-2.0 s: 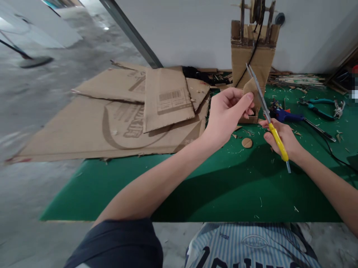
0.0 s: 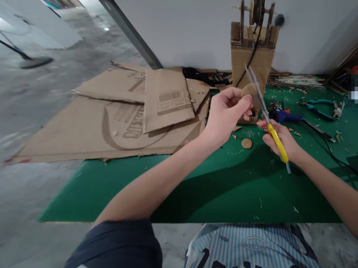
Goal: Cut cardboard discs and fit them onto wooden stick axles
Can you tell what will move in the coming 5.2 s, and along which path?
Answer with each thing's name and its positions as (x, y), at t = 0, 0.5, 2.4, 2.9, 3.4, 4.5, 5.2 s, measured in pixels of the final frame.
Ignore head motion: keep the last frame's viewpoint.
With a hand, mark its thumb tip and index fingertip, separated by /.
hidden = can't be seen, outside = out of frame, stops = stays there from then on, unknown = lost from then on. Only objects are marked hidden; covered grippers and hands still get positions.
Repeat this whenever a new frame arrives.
small rounded cardboard piece: (249, 93) (251, 95) (251, 98) (250, 98) (248, 100) (253, 99) (253, 101)
left hand: (250, 97)/(246, 102) (252, 98)/(247, 105) (256, 94)/(251, 106) (260, 97)/(250, 107) (252, 103)/(245, 112) (262, 96)/(252, 103) (266, 99)/(254, 106)
right hand: (261, 136)/(257, 127) (263, 127)/(270, 137) unknown

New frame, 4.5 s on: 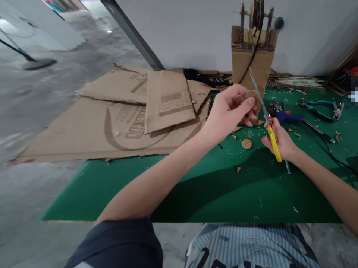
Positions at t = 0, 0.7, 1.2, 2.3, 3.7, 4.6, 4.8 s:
left hand: (262, 97)/(252, 104) (265, 100)/(254, 107) (262, 99)/(252, 109) (261, 100)/(250, 108) (261, 101)/(241, 112) (258, 99)/(242, 113) (256, 104)/(241, 114)

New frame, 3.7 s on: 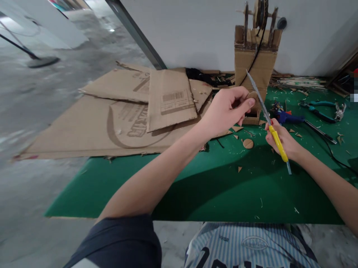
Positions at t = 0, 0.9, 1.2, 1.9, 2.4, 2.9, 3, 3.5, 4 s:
left hand: (263, 101)/(243, 112) (260, 99)/(244, 112) (258, 104)/(243, 114) (259, 101)/(243, 111) (254, 103)/(243, 110) (256, 102)/(245, 110) (255, 104)/(247, 111) (256, 97)/(250, 106) (259, 99)/(244, 108)

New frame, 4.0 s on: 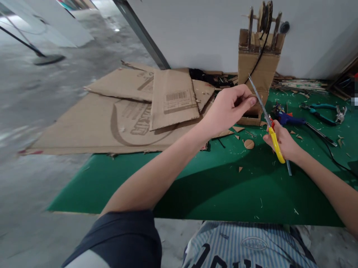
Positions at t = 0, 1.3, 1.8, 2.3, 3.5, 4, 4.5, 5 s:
small rounded cardboard piece: (253, 99) (249, 87) (255, 97) (257, 99) (254, 102) (252, 100) (251, 101) (254, 102)
left hand: (261, 100)/(246, 109) (256, 86)/(250, 94) (263, 96)/(252, 107) (266, 99)/(254, 110) (254, 105)/(248, 113) stops

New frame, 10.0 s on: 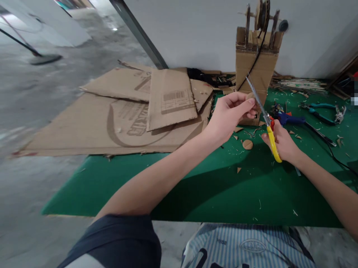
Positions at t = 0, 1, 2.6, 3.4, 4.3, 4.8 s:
small rounded cardboard piece: (251, 99) (250, 100) (250, 98) (247, 100) (251, 93) (246, 105)
left hand: (256, 99)/(252, 104) (257, 103)/(253, 106) (255, 100)/(250, 106) (252, 105)/(247, 109) (253, 101)/(248, 87) (254, 113)/(244, 104)

